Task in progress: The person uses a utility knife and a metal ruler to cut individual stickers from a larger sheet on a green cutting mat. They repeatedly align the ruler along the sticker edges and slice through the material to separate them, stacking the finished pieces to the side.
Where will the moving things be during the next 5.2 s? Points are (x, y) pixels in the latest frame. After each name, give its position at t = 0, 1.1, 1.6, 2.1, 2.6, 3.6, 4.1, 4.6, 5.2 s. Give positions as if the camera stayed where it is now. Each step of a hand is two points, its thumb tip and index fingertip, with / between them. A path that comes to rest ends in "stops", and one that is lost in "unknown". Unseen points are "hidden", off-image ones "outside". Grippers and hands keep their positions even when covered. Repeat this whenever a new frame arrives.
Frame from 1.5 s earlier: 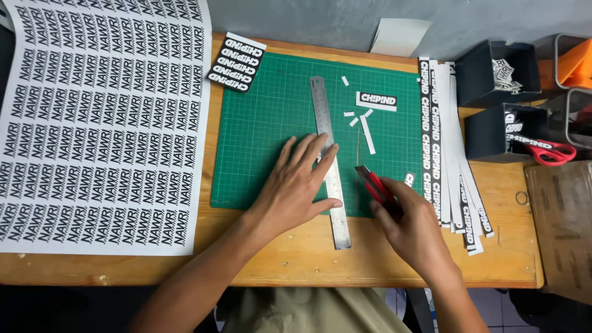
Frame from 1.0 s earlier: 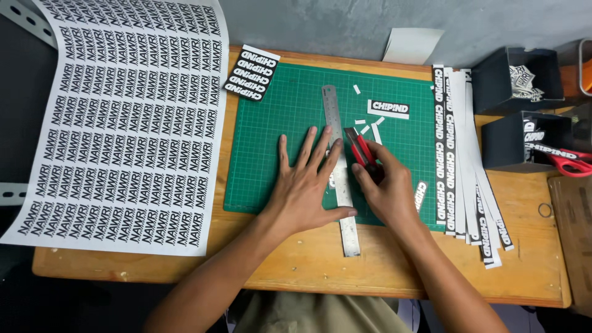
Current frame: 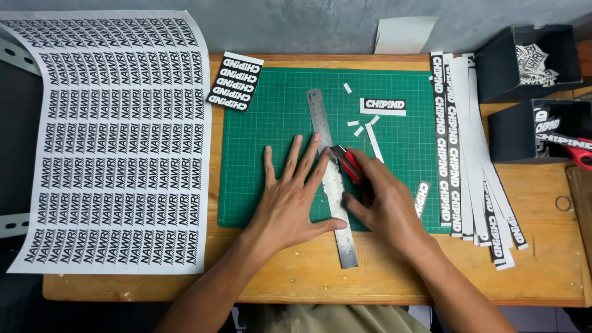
red utility knife: (351, 167) (358, 163) (366, 158) stops
right hand: (344, 198)/(350, 149) (343, 185)/(357, 142) (353, 178)/(369, 142) stops

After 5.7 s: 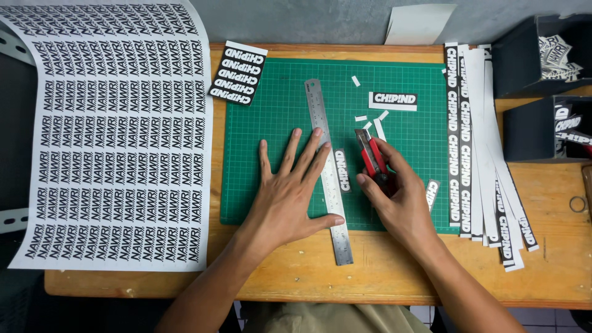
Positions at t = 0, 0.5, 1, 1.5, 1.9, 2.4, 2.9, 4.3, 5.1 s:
red utility knife: (372, 155) (372, 155) (370, 154) (351, 171) (338, 178) (333, 186) (363, 231) (341, 178) (347, 178)
trimmed CHIPIND sticker with white back: (342, 169) (342, 169) (342, 169) (342, 169) (342, 169) (342, 169) (330, 137) hidden (229, 135)
left hand: (345, 223)/(327, 144) (344, 222)/(328, 145) (345, 224)/(327, 154) (337, 216)/(327, 170) (337, 202)/(332, 186) (324, 196)/(330, 185) (338, 214)/(329, 187) (243, 150)/(247, 121) (229, 147)/(214, 114)
right hand: (360, 177)/(374, 140) (360, 178)/(375, 140) (361, 177)/(373, 140) (354, 183)/(358, 152) (351, 189)/(349, 154) (354, 198)/(348, 164) (367, 240)/(374, 207) (344, 179)/(338, 160) (329, 199)/(327, 177)

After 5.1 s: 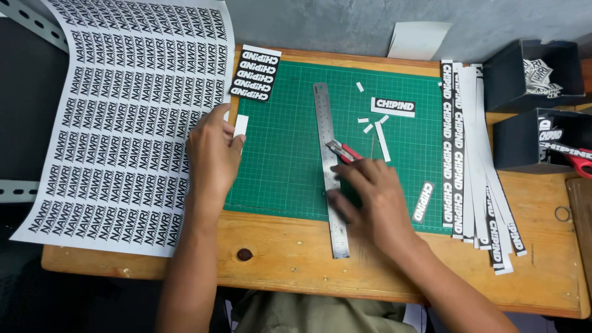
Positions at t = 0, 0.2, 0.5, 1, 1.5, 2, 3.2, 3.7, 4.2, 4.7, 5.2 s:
red utility knife: (352, 158) (371, 162) (371, 162) (367, 155) (376, 165) (380, 166) (378, 173) (466, 194) outside outside (541, 219)
metal ruler: (331, 170) (333, 169) (345, 163) stops
trimmed CHIPIND sticker with white back: (240, 131) (241, 130) (300, 150) (315, 177) (315, 175) (315, 176) (318, 174) (367, 168) (576, 148) (577, 130) hidden
trimmed CHIPIND sticker: hidden hidden (332, 168) (332, 168) (332, 168) (332, 168) (324, 169) (365, 168) hidden hidden hidden
left hand: (239, 140)/(229, 108) (238, 138)/(228, 101) (294, 161)/(305, 139) (316, 176)/(319, 175) (315, 174)/(319, 172) (316, 171)/(321, 171) (323, 170)/(327, 167) (377, 168)/(374, 143) outside/(591, 141) (585, 127)/outside (413, 205)/(425, 194)
right hand: (330, 192)/(331, 169) (333, 202)/(327, 170) (356, 184)/(346, 163) (378, 171)/(379, 152) (383, 183)/(379, 162) (385, 184)/(382, 164) (370, 190)/(367, 168) (422, 205)/(419, 181) outside outside (490, 236)/(484, 215)

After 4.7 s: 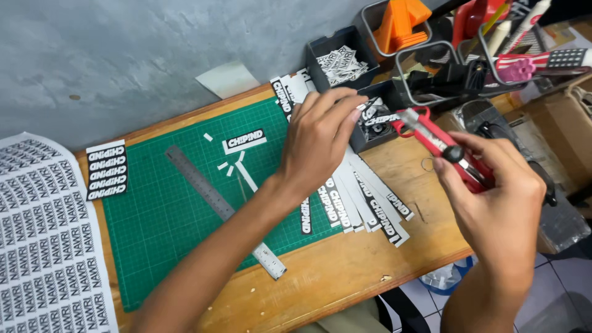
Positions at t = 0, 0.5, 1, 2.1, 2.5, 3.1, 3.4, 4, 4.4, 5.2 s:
red utility knife: (446, 150) (353, 213) (372, 193) (296, 164) (250, 137) (252, 144) (251, 153) (232, 184) (225, 197) (232, 184)
trimmed CHIPIND sticker: (306, 215) (306, 215) (321, 178) (383, 118) stops
CHIPIND sticker with white margin: (244, 142) (244, 142) (244, 142) (244, 142) (244, 142) (244, 141) (232, 168) (201, 207) (209, 210) (201, 197)
left hand: (356, 113)/(366, 100) (288, 227)/(291, 214) (320, 203)/(322, 174) (256, 207)/(257, 186) (217, 215)/(212, 195) (217, 217)/(210, 199) (196, 212)/(170, 183) (198, 216)/(193, 214) (199, 219)/(185, 198) (195, 211)/(195, 203)
right hand: (438, 158)/(448, 137) (360, 225)/(350, 207) (370, 204)/(368, 185) (308, 174)/(302, 154) (257, 152)/(257, 121) (261, 154)/(261, 138) (251, 166)/(243, 153) (228, 200)/(217, 184) (226, 210)/(218, 198) (224, 195)/(220, 186)

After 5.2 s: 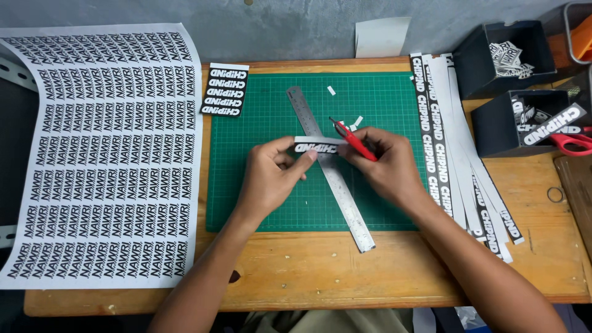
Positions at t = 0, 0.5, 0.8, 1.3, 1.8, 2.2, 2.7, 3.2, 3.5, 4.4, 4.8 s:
red utility knife: (355, 142) (353, 148) (340, 155) (338, 150) (351, 143) (367, 130) (370, 129) (371, 128) (371, 128) (370, 129) (366, 123)
CHIPIND sticker with white margin: (317, 146) (330, 163) (323, 166) (324, 164) stops
left hand: (314, 156)/(313, 149) (317, 177)/(314, 145) (331, 185)/(317, 148) (338, 183)/(316, 154) (339, 183)/(327, 143) (353, 197)/(330, 140) (352, 195)/(329, 133) (352, 190)/(329, 131) (352, 190)/(329, 131) (358, 191)/(336, 158) (354, 192)/(337, 157)
right hand: (342, 151)/(342, 141) (356, 164)/(353, 150) (348, 166)/(342, 150) (342, 158)/(335, 141) (358, 149)/(348, 129) (358, 145)/(354, 131) (360, 138)/(355, 126) (362, 138)/(357, 125) (362, 138)/(357, 125) (360, 139)/(357, 125) (373, 133)/(356, 129)

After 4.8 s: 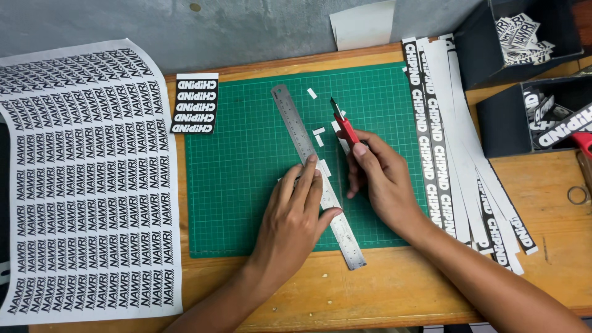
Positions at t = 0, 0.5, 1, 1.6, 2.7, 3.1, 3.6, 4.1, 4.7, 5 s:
red utility knife: (349, 132) (346, 140) (359, 151) stops
right hand: (357, 145)/(340, 138) (350, 155)/(347, 141) (353, 160)/(366, 142) (352, 162)/(367, 145) (352, 160)/(366, 147) (351, 159)/(365, 146) (351, 155)/(365, 145) stops

